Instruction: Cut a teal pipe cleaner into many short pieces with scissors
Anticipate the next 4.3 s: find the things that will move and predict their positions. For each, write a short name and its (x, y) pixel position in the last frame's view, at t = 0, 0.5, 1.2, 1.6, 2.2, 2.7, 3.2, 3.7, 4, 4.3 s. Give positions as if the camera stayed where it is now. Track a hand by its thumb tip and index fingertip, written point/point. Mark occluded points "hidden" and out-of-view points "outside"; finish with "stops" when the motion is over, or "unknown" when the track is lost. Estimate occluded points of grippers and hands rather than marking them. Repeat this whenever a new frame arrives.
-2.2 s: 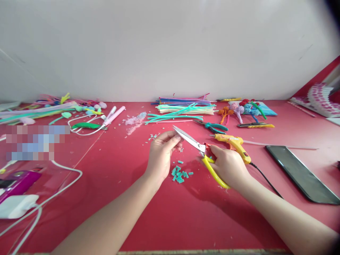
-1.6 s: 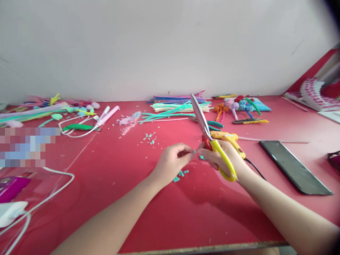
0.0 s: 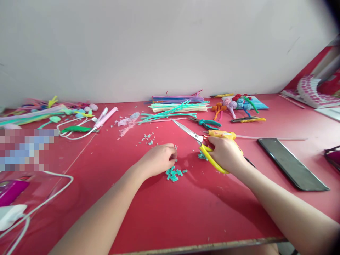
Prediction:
yellow and red handled scissors: (202, 140) (200, 145) (201, 145) (203, 143) (199, 146) (197, 151) (196, 151) (198, 146) stops
short teal pipe cleaner piece: (174, 160) (193, 152) (194, 152) (195, 149) (194, 151) (192, 158) (193, 160) (177, 138) (171, 134) (170, 133)
left hand: (176, 159)/(176, 162) (192, 152)/(193, 155) (182, 146)/(182, 153) (181, 152)/(175, 134) (189, 151)/(189, 153) (190, 160)/(194, 160) (192, 161)/(193, 162) (177, 140)/(177, 139) (173, 139)/(175, 137) (172, 139)/(172, 138)
right hand: (205, 148)/(211, 151) (194, 157)/(200, 161) (199, 156)/(200, 158) (201, 153)/(202, 155) (199, 155)/(204, 158) (198, 160)/(204, 162) (197, 159)/(205, 162) (196, 156)/(205, 156) stops

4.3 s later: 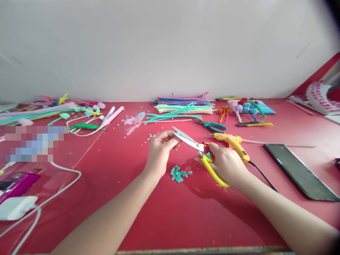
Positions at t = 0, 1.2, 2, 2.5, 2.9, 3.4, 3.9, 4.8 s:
yellow and red handled scissors: (202, 149) (201, 149) (212, 143) (209, 148) (202, 148) (202, 149) (202, 149) (209, 147)
short teal pipe cleaner piece: (177, 133) (176, 135) (196, 149) (201, 158) (180, 137) (175, 133) (176, 133) (192, 146)
left hand: (179, 140)/(180, 138) (177, 138)/(178, 136) (196, 151)/(198, 154) (202, 160)/(201, 163) (181, 141)/(182, 140) (179, 139)/(180, 138) (179, 138)/(181, 138) (193, 150)/(194, 153)

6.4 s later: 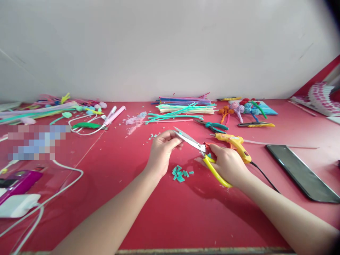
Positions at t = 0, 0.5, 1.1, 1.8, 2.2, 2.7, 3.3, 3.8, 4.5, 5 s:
yellow and red handled scissors: (203, 149) (204, 150) (206, 149) (212, 148) (212, 146) (204, 148) (215, 146) (204, 151) stops
short teal pipe cleaner piece: (178, 133) (178, 132) (182, 136) (202, 158) (200, 155) (182, 137) (202, 159) (183, 135) (179, 132) (178, 133)
left hand: (182, 140)/(182, 139) (182, 139)/(183, 137) (184, 140)/(184, 140) (201, 160)/(201, 164) (201, 157)/(201, 160) (184, 142)/(184, 143) (201, 161)/(200, 166) (184, 139)/(184, 138) (179, 137)/(180, 134) (179, 137)/(180, 134)

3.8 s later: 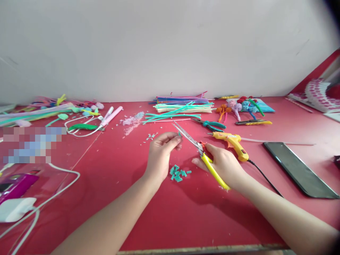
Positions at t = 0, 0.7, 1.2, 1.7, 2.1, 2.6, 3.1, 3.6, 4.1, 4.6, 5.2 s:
yellow and red handled scissors: (201, 150) (200, 150) (200, 150) (206, 145) (214, 142) (214, 142) (215, 143) (213, 144) (217, 139) (211, 144) (213, 143)
short teal pipe cleaner piece: (179, 135) (175, 132) (175, 133) (186, 142) (201, 157) (200, 157) (200, 154) (201, 159) (199, 154) stops
left hand: (180, 139)/(180, 137) (175, 137)/(176, 134) (175, 137)/(176, 134) (187, 146)/(187, 146) (197, 160)/(198, 162) (199, 156)/(201, 162) (202, 157)/(200, 162) (205, 163)/(200, 166) (201, 158)/(200, 160) (196, 154)/(196, 157) (201, 157)/(200, 159)
right hand: (196, 160)/(209, 160) (197, 159)/(209, 160) (199, 158)/(209, 160) (202, 154)/(209, 157) (208, 154)/(210, 157) (206, 156)/(206, 159) (207, 156)/(208, 161) (207, 159)/(207, 162) (208, 152)/(213, 159) (207, 157)/(209, 160) (205, 156)/(206, 159)

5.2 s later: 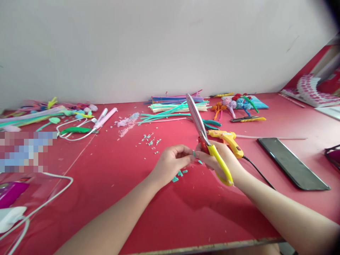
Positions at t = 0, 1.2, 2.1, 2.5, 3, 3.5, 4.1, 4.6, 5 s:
yellow and red handled scissors: (207, 142) (197, 146) (196, 147) (200, 148) (203, 144) (202, 143) (199, 144) (198, 148) (199, 148)
short teal pipe cleaner piece: (193, 153) (170, 133) (167, 131) (170, 133) (194, 158) hidden hidden hidden hidden
short teal pipe cleaner piece: (184, 171) (184, 171) (184, 171) (184, 171) (184, 171) (184, 171) (185, 171) (190, 158) (191, 156)
left hand: (196, 156)/(195, 158) (170, 137)/(170, 133) (168, 136)/(170, 133) (172, 138)/(173, 136) (194, 160)/(196, 163) (181, 149)/(180, 153) (184, 171)/(184, 171) (191, 159)/(190, 159) (191, 157)/(192, 160)
right hand: (200, 155)/(201, 158) (195, 157)/(204, 155) (194, 156)/(206, 157) (196, 155)/(208, 158) (200, 157)/(201, 159) (205, 148)/(211, 152) (203, 151)/(208, 154) (198, 159)/(199, 163) (197, 158)/(201, 161)

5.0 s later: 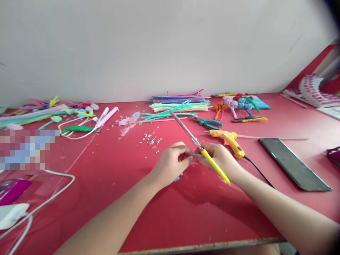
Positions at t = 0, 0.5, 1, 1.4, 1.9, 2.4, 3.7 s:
short teal pipe cleaner piece: (192, 155) (171, 131) (169, 131) (169, 131) (170, 131) (189, 146) (170, 132)
left hand: (192, 156)/(193, 160) (171, 136)/(172, 133) (170, 136)/(171, 134) (170, 136)/(171, 134) (170, 136)/(170, 134) (189, 147)/(192, 150) (173, 138)/(172, 136)

